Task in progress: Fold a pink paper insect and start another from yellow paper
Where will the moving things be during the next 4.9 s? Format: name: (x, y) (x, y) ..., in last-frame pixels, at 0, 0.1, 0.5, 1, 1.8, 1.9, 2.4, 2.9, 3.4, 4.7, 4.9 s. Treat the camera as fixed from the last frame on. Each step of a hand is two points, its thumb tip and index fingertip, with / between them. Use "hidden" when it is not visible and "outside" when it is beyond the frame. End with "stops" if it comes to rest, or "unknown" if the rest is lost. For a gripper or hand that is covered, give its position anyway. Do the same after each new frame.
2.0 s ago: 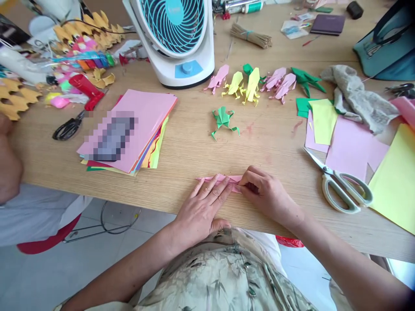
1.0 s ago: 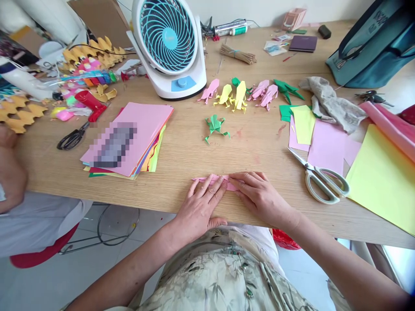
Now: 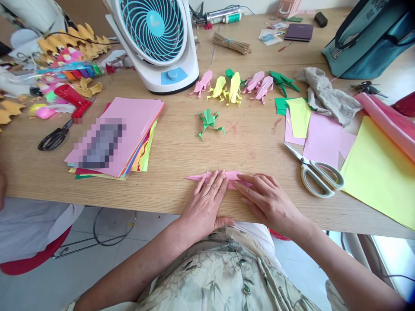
left hand: (237, 225)/(229, 179) (238, 226)/(229, 179) (238, 224)/(228, 178) (238, 220)/(228, 179) (240, 229)/(228, 176) (240, 228)/(227, 176) (240, 222)/(228, 178) (238, 225)/(230, 179) (238, 224)/(231, 180) (218, 200)/(219, 174) (216, 200)/(218, 175)
right hand: (244, 199)/(231, 185) (246, 200)/(232, 187) (244, 215)/(235, 194) (227, 215)/(227, 180) (224, 211)/(228, 180) (227, 214)/(231, 183) (238, 210)/(237, 180) (240, 212)/(240, 182) (234, 207)/(234, 177) (222, 207)/(224, 177) (226, 208)/(229, 178)

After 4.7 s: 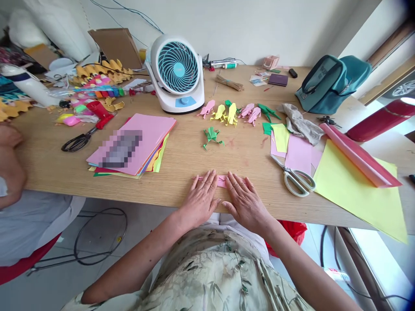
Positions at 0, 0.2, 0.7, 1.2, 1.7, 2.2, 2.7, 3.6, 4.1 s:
pink folded paper insect: (222, 181) (223, 180) (227, 181) (228, 180) (227, 185) (230, 190) (229, 189) (230, 182) (235, 178)
left hand: (219, 197)/(220, 176) (217, 197)/(219, 176) (217, 194)/(219, 174) (221, 180)/(223, 178) (222, 182)/(225, 178) (226, 187)/(226, 186) (227, 187)/(227, 186) (223, 183)/(228, 177) (227, 181)/(235, 174)
right hand: (222, 202)/(224, 178) (225, 203)/(228, 179) (242, 194)/(243, 175) (241, 175)/(233, 172) (230, 179)/(230, 178) (231, 184)/(230, 181) (237, 184)/(232, 184) (244, 189)/(244, 177) (257, 173)/(244, 174)

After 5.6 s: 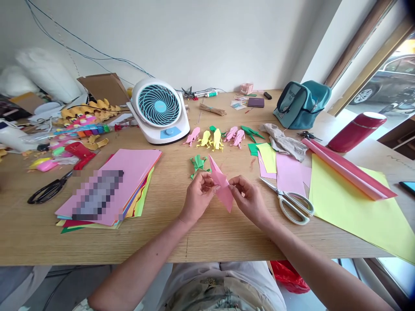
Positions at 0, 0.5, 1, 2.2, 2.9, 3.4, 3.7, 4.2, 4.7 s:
pink folded paper insect: (221, 184) (223, 185) (222, 185) (236, 186) (226, 195) (227, 195) (229, 196) (228, 197) (221, 192)
left hand: (219, 186)/(214, 181) (223, 189)/(219, 190) (223, 188)/(223, 188) (223, 189)/(223, 185) (226, 193)/(224, 194) (226, 192)/(220, 199) (224, 195)/(220, 203) (228, 195)/(221, 203) (219, 185)/(216, 186)
right hand: (230, 187)/(227, 188) (227, 187)/(227, 192) (224, 189)/(228, 191) (226, 188)/(224, 194) (223, 191)/(228, 197) (224, 191)/(229, 197) (226, 191)/(231, 199) (224, 191)/(229, 198) (223, 188)/(229, 195)

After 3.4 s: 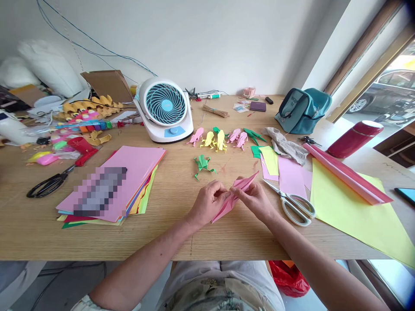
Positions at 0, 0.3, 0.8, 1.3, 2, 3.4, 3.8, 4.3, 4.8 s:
pink folded paper insect: (233, 194) (235, 195) (234, 197) (227, 191) (223, 197) (220, 192) (224, 190) (221, 190) (224, 195)
left hand: (232, 191)/(226, 198) (230, 194)/(226, 201) (234, 194)/(227, 202) (226, 184)/(222, 185) (232, 191)/(228, 190) (228, 187)/(221, 187) (228, 188)/(223, 190) (225, 190)/(218, 189) (230, 193)/(222, 196)
right hand: (231, 190)/(235, 197) (233, 190)/(237, 198) (231, 190)/(235, 198) (230, 187)/(234, 195) (225, 194)/(231, 201) (218, 199)/(225, 206) (221, 197)/(226, 204) (222, 194)/(231, 204) (235, 184)/(233, 190)

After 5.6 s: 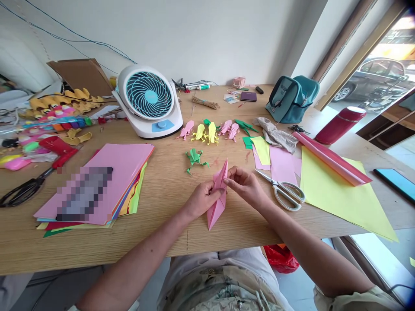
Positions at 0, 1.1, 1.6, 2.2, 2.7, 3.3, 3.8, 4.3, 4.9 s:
left hand: (225, 189)/(221, 195) (230, 191)/(230, 195) (229, 192)/(229, 196) (230, 194)/(228, 196) (230, 193)/(228, 197) (228, 191)/(227, 197) (228, 190)/(226, 194) (226, 189)/(224, 192) (224, 188)/(225, 180)
right hand: (224, 182)/(227, 181) (227, 188)/(226, 188) (225, 187)/(224, 188) (225, 188)/(226, 190) (227, 189)/(226, 190) (229, 193)/(230, 196) unknown

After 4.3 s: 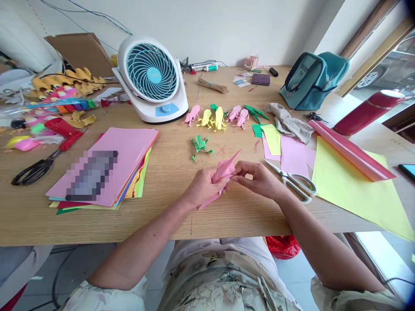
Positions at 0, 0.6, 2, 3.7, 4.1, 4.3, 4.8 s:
pink folded paper insect: (222, 177) (224, 175) (215, 166) (225, 178) (225, 178) (224, 179) (221, 180)
left hand: (232, 178)/(230, 181) (230, 177)/(231, 168) (223, 169)/(220, 177) (233, 179)/(221, 184) (234, 181)/(219, 186) (235, 182)/(221, 187) (234, 179)/(216, 180)

